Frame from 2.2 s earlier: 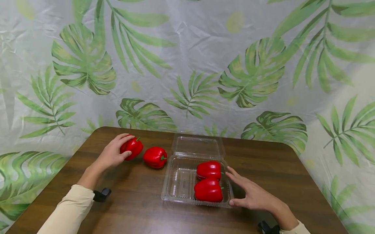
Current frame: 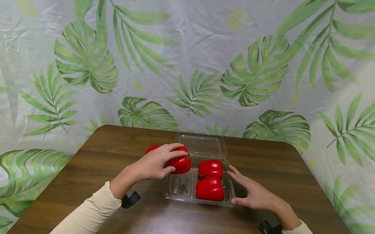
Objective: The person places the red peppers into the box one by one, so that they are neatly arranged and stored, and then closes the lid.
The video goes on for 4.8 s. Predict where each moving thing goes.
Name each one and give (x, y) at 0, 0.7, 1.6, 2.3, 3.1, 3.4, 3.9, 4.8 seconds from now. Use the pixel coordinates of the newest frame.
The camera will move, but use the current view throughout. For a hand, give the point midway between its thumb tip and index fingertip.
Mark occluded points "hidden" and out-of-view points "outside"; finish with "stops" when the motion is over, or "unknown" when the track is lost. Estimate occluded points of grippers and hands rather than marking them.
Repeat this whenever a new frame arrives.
red bell pepper: (178, 161) (182, 165) (185, 167) (186, 168) stops
left hand: (184, 161) (188, 165) (191, 167) (192, 168) (192, 169) (192, 169) (193, 170) (182, 158)

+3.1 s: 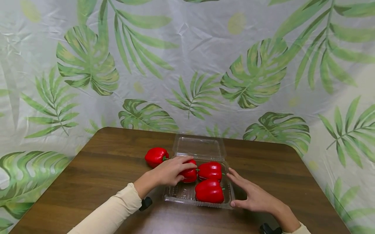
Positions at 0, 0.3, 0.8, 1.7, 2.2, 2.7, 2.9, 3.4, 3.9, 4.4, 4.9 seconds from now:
left hand: (192, 171) (192, 171) (193, 171) (182, 159) (157, 150) (157, 155) (159, 157) (161, 159) stops

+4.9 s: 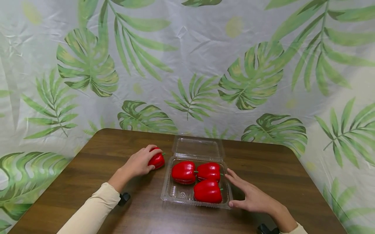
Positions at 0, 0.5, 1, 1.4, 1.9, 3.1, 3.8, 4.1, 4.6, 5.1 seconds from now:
red bell pepper: (154, 159) (153, 159) (154, 157) (152, 155) (154, 156) (179, 182) (181, 186) stops
left hand: (161, 159) (161, 159) (161, 157) (158, 155) (160, 158) (185, 183) (188, 185) (189, 185) (189, 186) (190, 188)

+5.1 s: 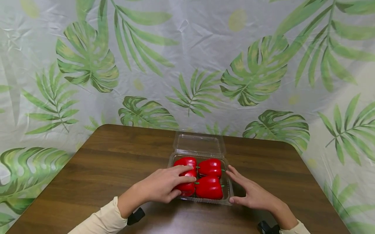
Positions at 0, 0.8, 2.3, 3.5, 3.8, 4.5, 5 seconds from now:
left hand: (191, 185) (194, 188) (190, 182) (168, 150) (170, 146) (175, 141) (177, 143)

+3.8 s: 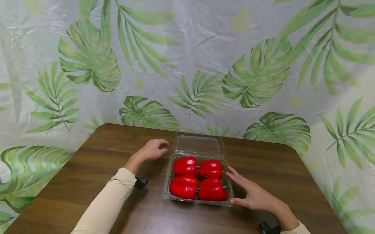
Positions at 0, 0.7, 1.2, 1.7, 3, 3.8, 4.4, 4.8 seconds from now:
clear plastic clamshell box with hinged lid: (198, 169) (198, 169) (198, 169) (198, 167) (199, 161) (199, 161) (199, 160) (199, 157)
left hand: (171, 147) (176, 141) (178, 143) (178, 139) (179, 130) stops

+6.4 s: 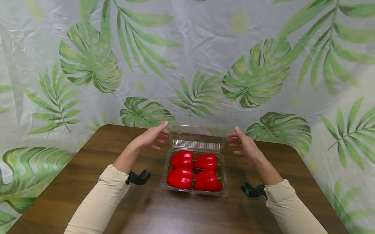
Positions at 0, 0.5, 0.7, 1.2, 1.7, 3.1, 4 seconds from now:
clear plastic clamshell box with hinged lid: (196, 158) (196, 162) (196, 163) (196, 166) (198, 167) (196, 169) (195, 169)
left hand: (171, 129) (170, 135) (170, 138) (170, 147) (172, 156) (170, 174) (169, 174)
right hand: (233, 132) (233, 138) (232, 142) (233, 152) (234, 163) (227, 180) (226, 181)

